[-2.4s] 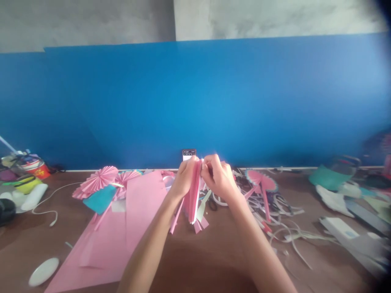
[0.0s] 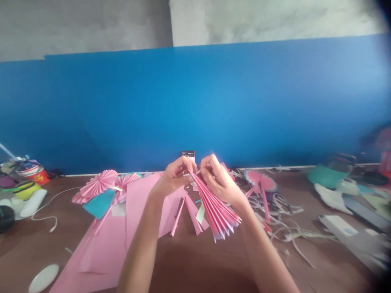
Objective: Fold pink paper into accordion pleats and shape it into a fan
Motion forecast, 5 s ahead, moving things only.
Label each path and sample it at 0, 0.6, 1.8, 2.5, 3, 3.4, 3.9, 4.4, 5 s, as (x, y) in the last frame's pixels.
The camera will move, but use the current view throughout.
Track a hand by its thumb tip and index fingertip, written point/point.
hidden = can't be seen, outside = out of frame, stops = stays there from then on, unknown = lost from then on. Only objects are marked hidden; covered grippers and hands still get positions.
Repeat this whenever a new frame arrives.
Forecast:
pink accordion-pleated paper: (214, 208) (214, 204) (194, 180) (195, 176) (195, 184) (194, 192) (197, 199) (177, 176) (177, 167)
left hand: (195, 178)/(189, 173) (196, 177)/(193, 169) (194, 160)/(198, 163) (197, 163)/(199, 163) (197, 161)/(202, 164) (199, 164)/(205, 172) (204, 167)/(205, 175) (163, 150)/(168, 156) (153, 156)/(153, 151)
right hand: (202, 170)/(202, 172) (202, 170)/(199, 171) (205, 166)/(204, 164) (208, 165)/(208, 167) (203, 168)/(214, 174) (200, 167)/(216, 176) (200, 165)/(215, 174) (196, 162)/(197, 172) (195, 167)/(196, 162)

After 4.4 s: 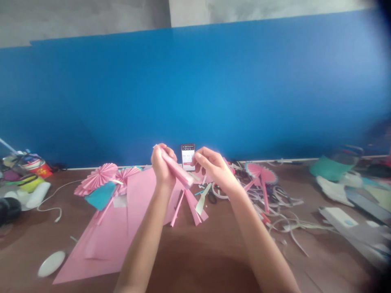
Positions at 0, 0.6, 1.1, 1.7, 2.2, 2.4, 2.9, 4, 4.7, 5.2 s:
pink accordion-pleated paper: (175, 168) (176, 160) (190, 164) (192, 184) (182, 185) (182, 187) (183, 188) (186, 186) (187, 184) (184, 187)
left hand: (161, 143)/(167, 148) (151, 148)/(151, 143) (203, 162)/(203, 154) (200, 154)/(193, 160) (201, 158)/(197, 161) (200, 158)/(196, 163) (200, 158)/(198, 166) (201, 157)/(198, 163) (199, 157)/(199, 159) (201, 164)/(202, 163)
right hand: (195, 154)/(195, 164) (194, 160)/(195, 155) (205, 153)/(205, 148) (206, 153)/(204, 155) (204, 159)/(199, 160) (203, 160)/(196, 160) (204, 161)/(197, 162) (204, 159)/(200, 159) (204, 157)/(196, 156) (205, 160)/(201, 162)

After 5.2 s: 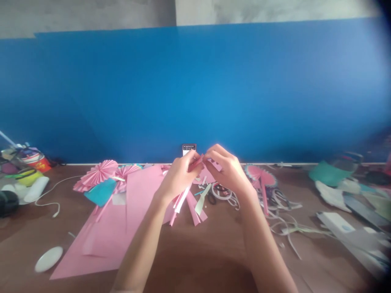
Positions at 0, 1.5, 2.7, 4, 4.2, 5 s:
pink accordion-pleated paper: (186, 187) (183, 185) (190, 179) (192, 182) (191, 183) (191, 185)
left hand: (204, 164)/(204, 164) (202, 164)/(202, 167) (202, 155)/(200, 158) (199, 151)/(201, 152) (196, 151)/(200, 153) (194, 152)/(202, 153)

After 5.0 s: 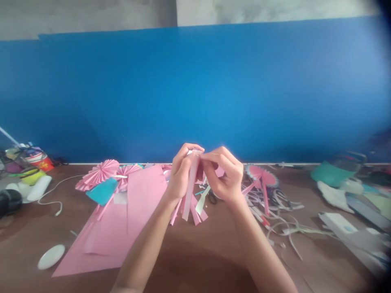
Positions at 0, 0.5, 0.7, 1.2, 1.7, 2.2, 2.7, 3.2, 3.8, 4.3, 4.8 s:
pink accordion-pleated paper: (191, 185) (191, 183) (192, 185) (193, 179) (196, 172) (199, 171) (203, 169) (204, 168) (213, 266) (218, 271) (212, 162)
left hand: (194, 152)/(202, 153) (198, 154)/(204, 155) (199, 155)/(206, 154) (195, 155)/(203, 148) (196, 158)/(203, 140) (200, 160)/(209, 140) (201, 157)/(210, 139) (204, 159)/(203, 147) (208, 194)/(210, 188) (210, 285)/(224, 258) (209, 154)/(216, 164)
right hand: (208, 162)/(198, 160) (208, 162)/(197, 158) (206, 161)/(201, 160) (204, 160)/(205, 164) (201, 159)/(201, 159) (205, 157)/(206, 162) (208, 159)/(209, 164) (211, 157)/(212, 162) (224, 149)/(224, 150) (251, 142)/(252, 146) (250, 140)/(246, 143)

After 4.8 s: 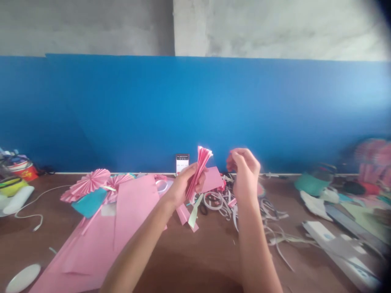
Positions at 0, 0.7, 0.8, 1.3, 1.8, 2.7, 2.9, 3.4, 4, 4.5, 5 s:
pink accordion-pleated paper: (199, 173) (205, 175) (204, 176) (209, 182) (208, 175) (201, 170) (202, 169) (201, 170) (202, 171) (199, 179) (198, 178)
left hand: (197, 165)/(204, 174) (198, 160)/(201, 159) (197, 160)/(198, 156) (198, 163)/(199, 162) (195, 162)/(195, 162) (197, 160)/(195, 161) (199, 161)/(196, 161) (200, 162)/(198, 162) (199, 162)/(196, 162) (202, 167)/(202, 162) (202, 166)/(195, 166)
right hand: (233, 153)/(230, 155) (204, 162)/(208, 161) (203, 164)/(208, 161) (204, 168)/(207, 167) (203, 165)/(205, 165) (201, 163)/(200, 167) (201, 164)/(202, 169) (202, 165)/(204, 170) (205, 169)/(204, 174) stops

